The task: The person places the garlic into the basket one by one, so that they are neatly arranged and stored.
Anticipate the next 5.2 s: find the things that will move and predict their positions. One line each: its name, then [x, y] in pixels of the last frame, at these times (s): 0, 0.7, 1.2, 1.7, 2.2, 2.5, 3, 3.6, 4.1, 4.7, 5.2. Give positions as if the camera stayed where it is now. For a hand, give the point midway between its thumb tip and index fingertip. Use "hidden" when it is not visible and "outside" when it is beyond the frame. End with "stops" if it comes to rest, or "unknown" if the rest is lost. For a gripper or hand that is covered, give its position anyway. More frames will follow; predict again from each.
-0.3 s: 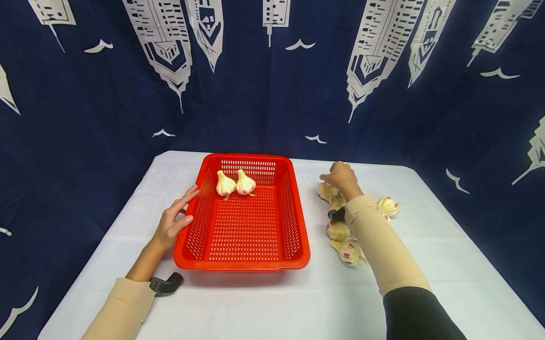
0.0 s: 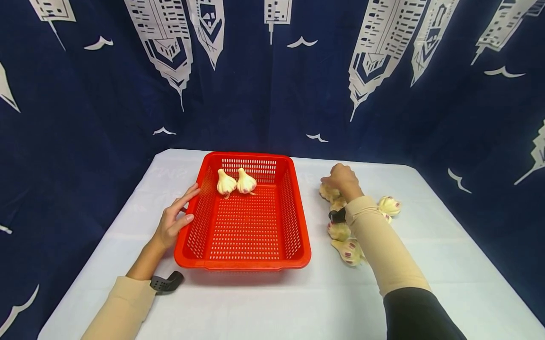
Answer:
white garlic bulb: [329, 191] [327, 192] [325, 192] [326, 191] [324, 185] [321, 177] [311, 159] [302, 152] [291, 153] [266, 154] [259, 159]
right hand: [333, 179] [332, 183] [329, 186] [329, 184] [327, 175] [326, 167] [317, 148] [307, 144] [294, 152] [268, 155] [262, 159]

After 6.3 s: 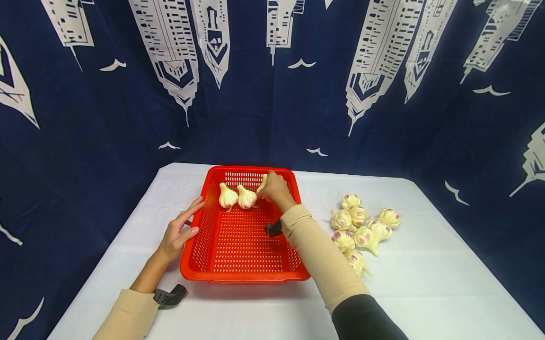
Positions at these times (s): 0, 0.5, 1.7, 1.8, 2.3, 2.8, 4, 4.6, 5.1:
right hand: [269, 189] [272, 194] [270, 177] [271, 176] [274, 169] [284, 171] [329, 202] [353, 233] [361, 256]

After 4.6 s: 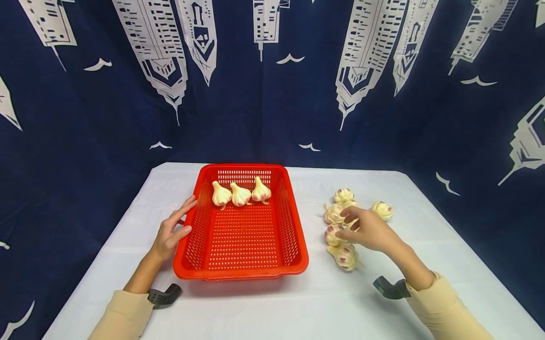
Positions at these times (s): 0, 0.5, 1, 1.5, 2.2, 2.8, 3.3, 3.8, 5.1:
white garlic bulb: [345, 257] [345, 257] [346, 255] [346, 255] [345, 258] [348, 246] [341, 232] [334, 224] [288, 199]
right hand: [344, 227] [353, 249] [351, 257] [352, 254] [352, 257] [356, 245] [347, 233] [338, 224] [297, 201]

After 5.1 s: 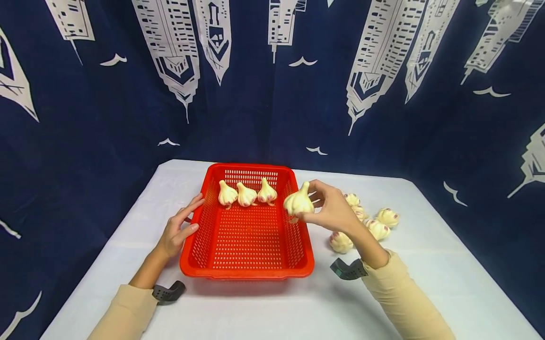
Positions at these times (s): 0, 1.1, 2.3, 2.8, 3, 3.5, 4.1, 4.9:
white garlic bulb: [299, 202] [242, 192] [223, 204] [224, 210] stops
right hand: [305, 204] [249, 192] [230, 203] [234, 211] [234, 212] [233, 207] [234, 206] [234, 199]

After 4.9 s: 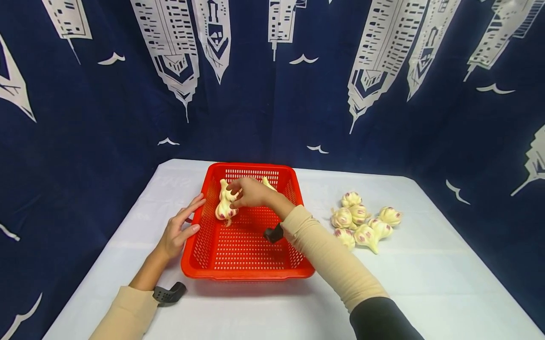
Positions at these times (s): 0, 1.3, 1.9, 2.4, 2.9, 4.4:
right hand: [235, 199] [258, 200] [277, 199] [294, 200] [309, 207] [345, 220]

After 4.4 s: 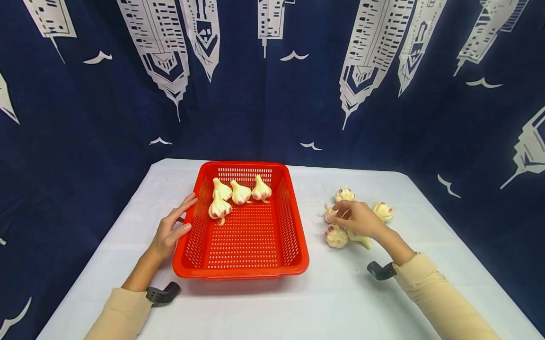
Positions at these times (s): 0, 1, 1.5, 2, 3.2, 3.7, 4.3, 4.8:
white garlic bulb: [336, 236] [335, 236] [336, 233] [334, 223] [331, 215] [326, 212] [325, 206] [320, 200]
right hand: [337, 217] [335, 230] [338, 227] [338, 218] [337, 215] [331, 211] [330, 206] [325, 200]

